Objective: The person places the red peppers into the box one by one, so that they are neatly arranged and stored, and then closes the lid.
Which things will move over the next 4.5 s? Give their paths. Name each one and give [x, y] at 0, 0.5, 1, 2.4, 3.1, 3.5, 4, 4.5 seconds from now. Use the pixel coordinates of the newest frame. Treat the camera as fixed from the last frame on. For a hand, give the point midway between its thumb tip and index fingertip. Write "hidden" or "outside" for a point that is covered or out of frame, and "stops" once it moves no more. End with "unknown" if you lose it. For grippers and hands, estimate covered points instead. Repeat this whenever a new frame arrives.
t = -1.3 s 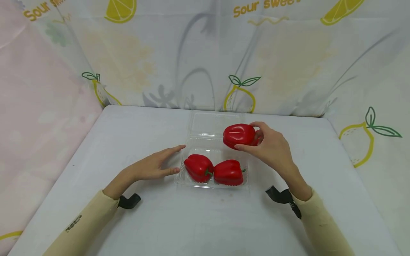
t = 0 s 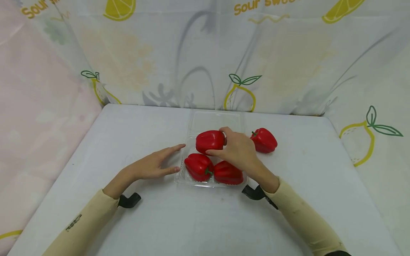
red bell pepper: [210, 142] [207, 142] [206, 143] [201, 146] stops
right hand: [210, 143] [207, 144] [207, 146] [206, 147] [205, 153] [204, 153] [202, 149] [222, 138]

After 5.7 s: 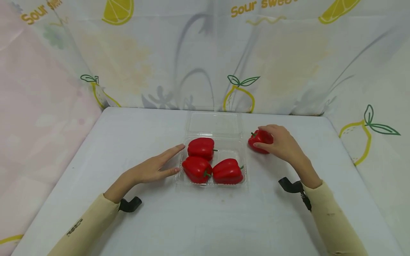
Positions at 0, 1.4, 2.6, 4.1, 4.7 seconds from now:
red bell pepper: [261, 142] [263, 143] [270, 143] [271, 147] [271, 144]
right hand: [255, 137] [263, 143] [269, 138] [271, 146] [271, 142]

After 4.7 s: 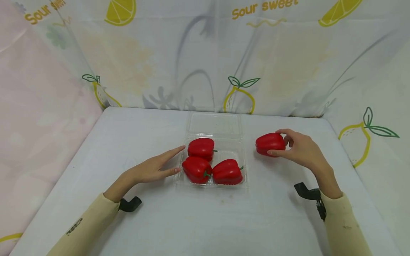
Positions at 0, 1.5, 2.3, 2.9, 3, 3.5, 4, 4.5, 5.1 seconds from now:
red bell pepper: [270, 144] [243, 142] [230, 145] stops
right hand: [271, 143] [244, 140] [230, 145] [228, 147] [228, 147] [227, 148] [228, 149] [227, 149] [233, 147]

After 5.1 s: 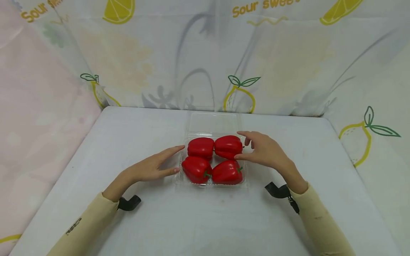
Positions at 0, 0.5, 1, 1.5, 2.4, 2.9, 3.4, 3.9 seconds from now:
clear plastic clamshell box: [213, 155] [213, 155] [213, 155] [213, 155] [214, 154] [214, 152] [214, 146] [214, 145]
left hand: [178, 159] [174, 143] [176, 127] [180, 126] [181, 125] [180, 122] stops
right hand: [234, 146] [241, 140] [244, 130] [243, 129] [241, 129] [243, 128] stops

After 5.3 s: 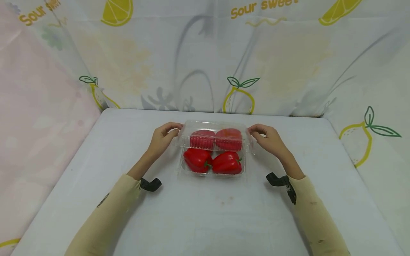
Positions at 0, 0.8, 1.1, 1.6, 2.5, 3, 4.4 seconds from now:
left hand: [176, 129] [175, 143] [175, 152] [176, 159] stops
right hand: [247, 132] [245, 144] [246, 153] [244, 164] [241, 168] [243, 166] [243, 164]

